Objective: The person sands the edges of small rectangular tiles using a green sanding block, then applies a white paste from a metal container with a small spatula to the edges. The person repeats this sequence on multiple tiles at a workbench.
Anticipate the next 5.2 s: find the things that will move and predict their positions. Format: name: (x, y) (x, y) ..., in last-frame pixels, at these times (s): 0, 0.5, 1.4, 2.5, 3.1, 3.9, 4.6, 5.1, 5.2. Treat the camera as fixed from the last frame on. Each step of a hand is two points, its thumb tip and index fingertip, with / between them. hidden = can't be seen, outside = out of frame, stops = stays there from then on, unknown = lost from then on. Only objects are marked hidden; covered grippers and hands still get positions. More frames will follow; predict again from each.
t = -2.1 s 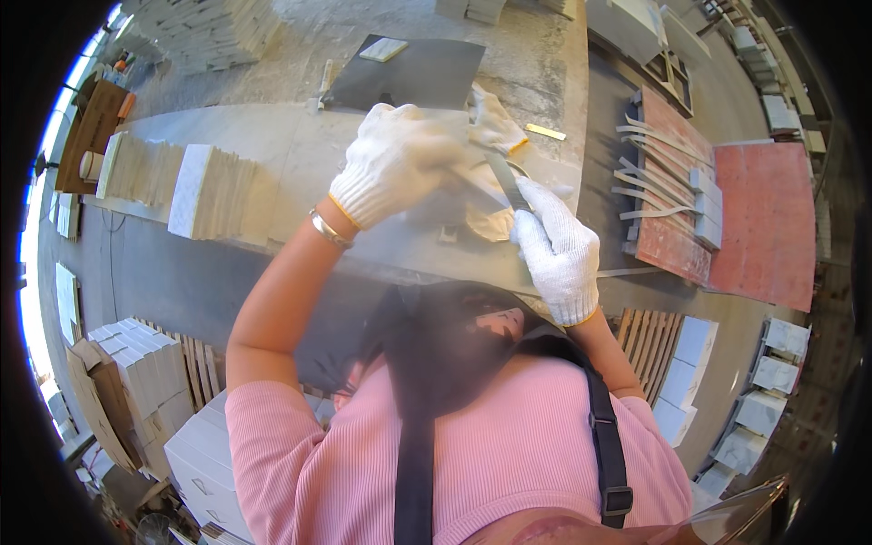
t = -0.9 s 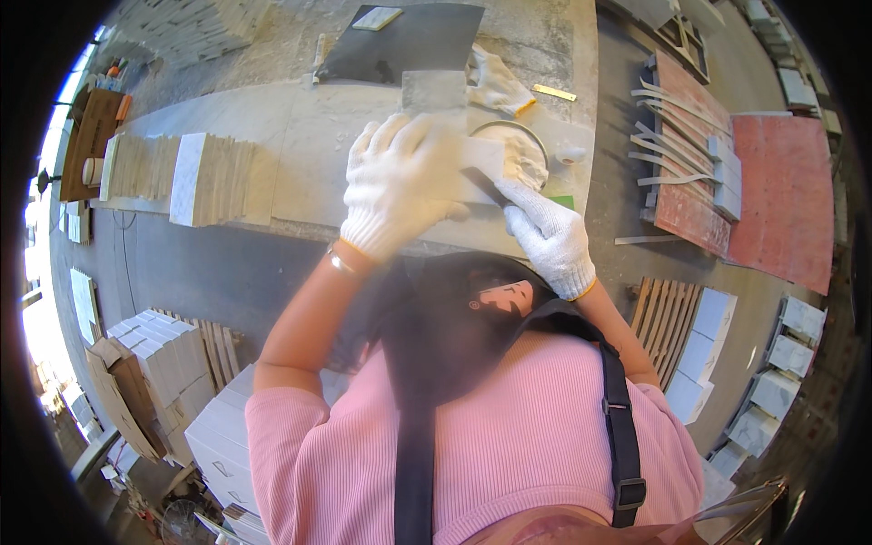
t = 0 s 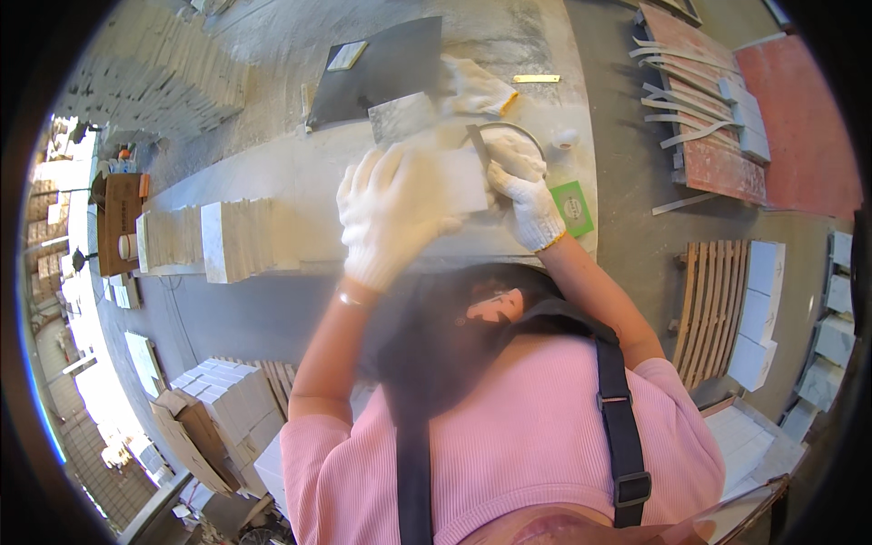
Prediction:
white marble tile: (443, 184) (433, 187) (430, 183) (430, 182) (429, 181) (426, 178) (434, 178) (432, 168) (427, 164)
flat metal spatula blade: (481, 153) (472, 186) (461, 180) (465, 189) (467, 168) (450, 201) (467, 186) (546, 172) (556, 175)
left hand: (448, 225)/(420, 157) (438, 229)/(401, 155) (437, 226)/(398, 155) (441, 225)/(400, 153) (428, 220)/(400, 152) (426, 220)/(394, 153) (444, 215)/(407, 151) (420, 201)/(425, 167) (414, 181)/(417, 152)
right hand: (492, 168)/(487, 144) (486, 203)/(464, 175) (474, 189)/(456, 171) (483, 204)/(464, 177) (484, 191)/(470, 166) (472, 208)/(453, 186) (495, 200)/(486, 182) (570, 202)/(566, 167) (580, 202)/(577, 170)

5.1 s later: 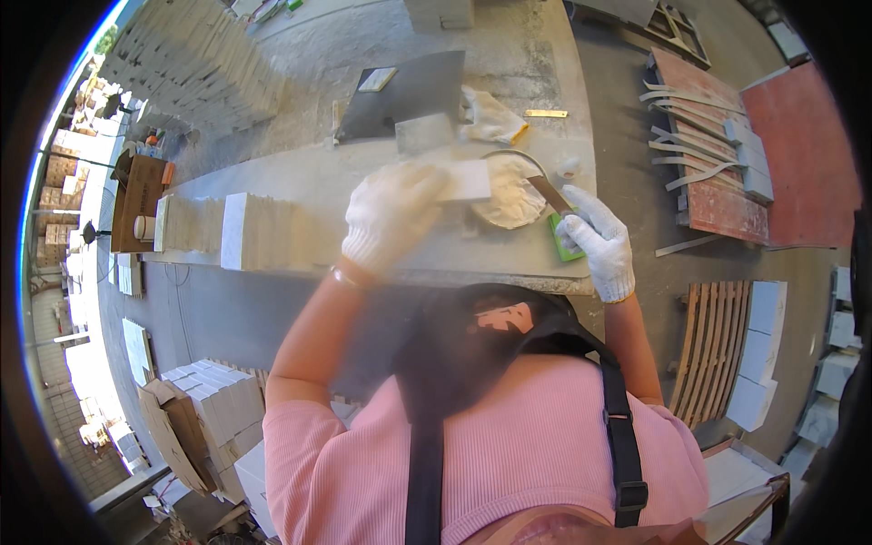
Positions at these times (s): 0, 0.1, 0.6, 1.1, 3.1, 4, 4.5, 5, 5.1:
white marble tile: (447, 181) (443, 176) (454, 193) (461, 193) (468, 201) stops
green sanding block: (563, 238) (563, 238) (563, 238) (567, 233) (519, 184) (513, 189) (519, 191) (513, 197) (512, 188)
left hand: (433, 210)/(441, 179) (429, 191)/(435, 165) (452, 198)/(445, 165) (459, 236)/(456, 170) (462, 237)/(459, 165) stops
right hand: (570, 221)/(567, 190) (579, 222)/(577, 193) (536, 200)/(539, 191) (556, 251)/(582, 211) (517, 188)/(520, 160) (506, 193)/(516, 156) (514, 191)/(518, 166) (509, 208)/(513, 166) (507, 192)/(520, 155)

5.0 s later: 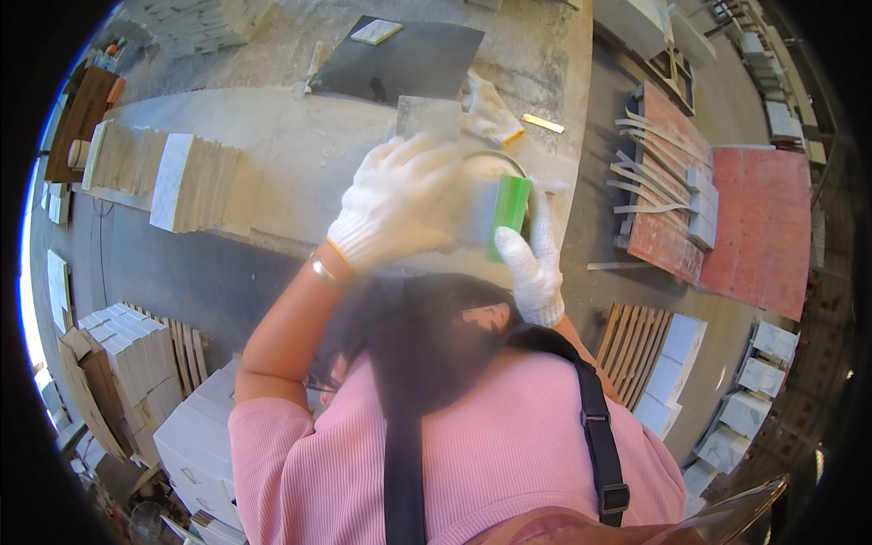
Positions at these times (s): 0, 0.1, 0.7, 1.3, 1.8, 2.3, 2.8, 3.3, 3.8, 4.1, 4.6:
green sanding block: (510, 217) (508, 205) (509, 224) (508, 207) (520, 193) (525, 203) (517, 230) (507, 234) (503, 204) (505, 221) (504, 207)
left hand: (441, 243)/(460, 165) (442, 241)/(462, 162) (443, 238)/(458, 161) (441, 237)/(460, 160) (440, 241)/(458, 162) (416, 195)/(436, 134) (452, 168)/(460, 123) stops
right hand: (506, 230)/(514, 181) (504, 209)/(523, 169) (502, 228)/(519, 180) (494, 221)/(518, 177) (516, 195)/(517, 168) (537, 202)/(510, 173) (527, 240)/(509, 190) (501, 249)/(510, 187) (488, 224)/(504, 174) (492, 252)/(506, 187) (499, 219)/(493, 180)

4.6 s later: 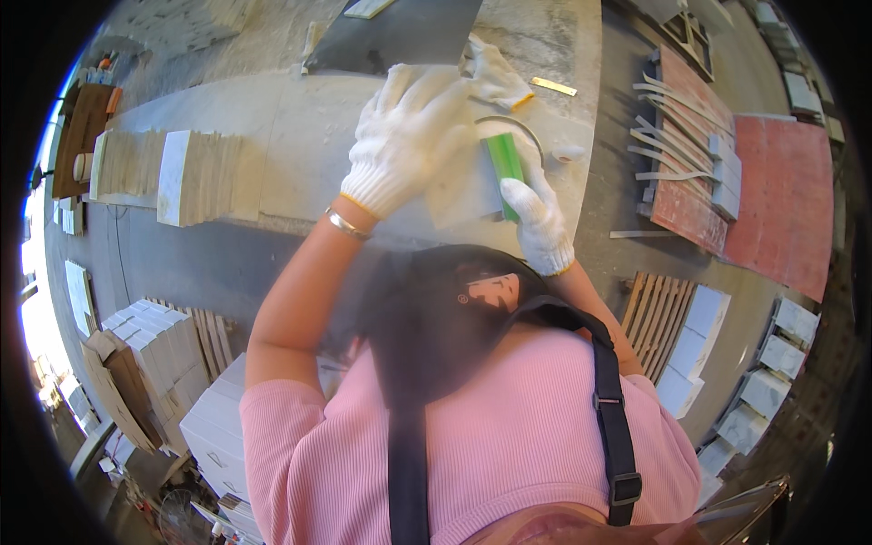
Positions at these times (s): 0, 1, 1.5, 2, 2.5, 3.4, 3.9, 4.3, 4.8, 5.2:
white marble tile: (454, 173) (453, 170) (442, 146) (450, 156) (444, 155) (442, 154) (449, 179) (458, 192) (306, 185) (316, 186)
green sanding block: (505, 174) (518, 163) (555, 212) (537, 231) stops
left hand: (461, 135)/(459, 87) (458, 134)/(454, 87) (468, 289)/(484, 256) (414, 219)/(426, 180) (413, 210)/(427, 190) (399, 199)/(393, 158) (437, 183)/(435, 147) (441, 199)/(435, 167) (293, 168)/(296, 157) (307, 161)/(284, 144)
right hand: (508, 187)/(502, 147) (515, 174)/(526, 131) (548, 221)/(572, 195) (497, 193)/(479, 166) (494, 215)/(529, 159) (476, 185)/(476, 200) (485, 229)/(484, 220) (515, 145)/(508, 141) (540, 169)/(528, 163) (521, 173)/(514, 159)

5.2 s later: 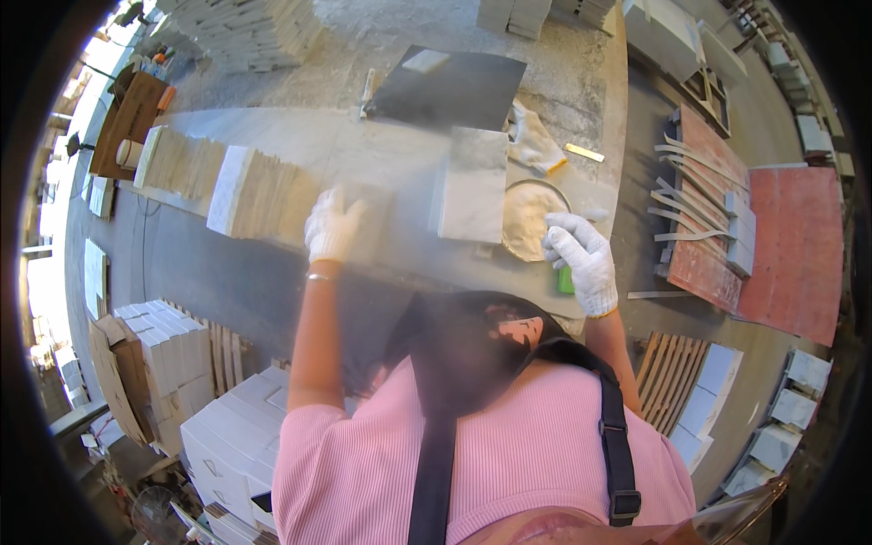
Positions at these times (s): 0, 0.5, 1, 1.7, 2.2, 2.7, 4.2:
grey-mottled marble tile: (474, 184) (475, 184) (427, 179) (317, 202) stops
left hand: (358, 201)/(337, 181) (461, 208)/(436, 179) (406, 187)/(412, 175) (320, 208)/(300, 194) (391, 229)/(372, 202) (424, 182)/(399, 149) (427, 247)/(423, 217)
right hand: (553, 231)/(547, 219) (502, 255)/(502, 222) (513, 257)/(505, 226) (542, 251)/(535, 224) (542, 257)/(538, 231) (547, 253)/(540, 229) (518, 234)/(506, 210)

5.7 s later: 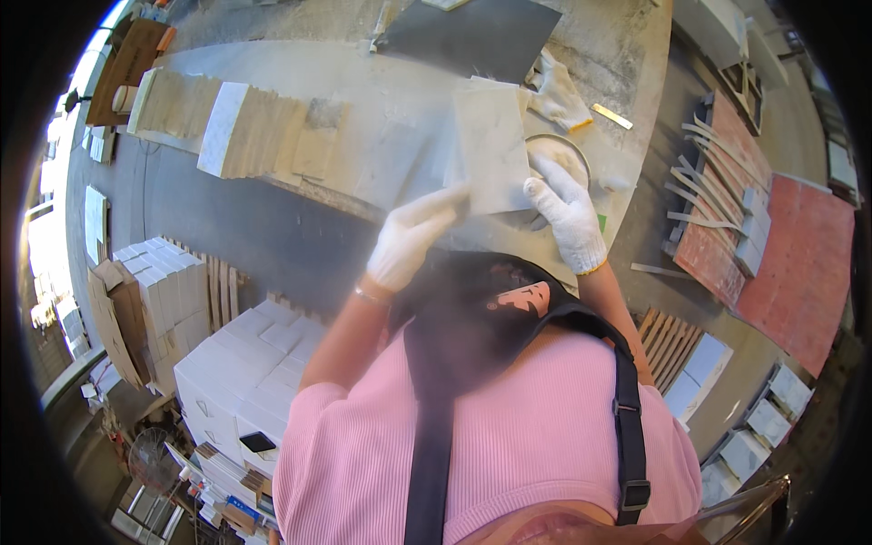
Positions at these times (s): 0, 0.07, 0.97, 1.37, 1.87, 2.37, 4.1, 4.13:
white marble tile: (492, 151) (491, 149) (514, 192) (530, 206) (525, 216) (379, 185) hidden hidden
left hand: (450, 217)/(460, 193) (451, 217)/(460, 194) (498, 185)/(508, 162) (525, 193)/(532, 176) (529, 209)/(527, 169) (381, 149)/(388, 135) (442, 139)/(437, 103) (452, 141)/(450, 103)
right hand: (528, 188)/(532, 157) (523, 183)/(524, 153) (541, 244)/(536, 204) (554, 219)/(553, 197) (541, 162)/(561, 112) (594, 177)/(599, 151) (538, 196)/(535, 169) (537, 197)/(534, 170)

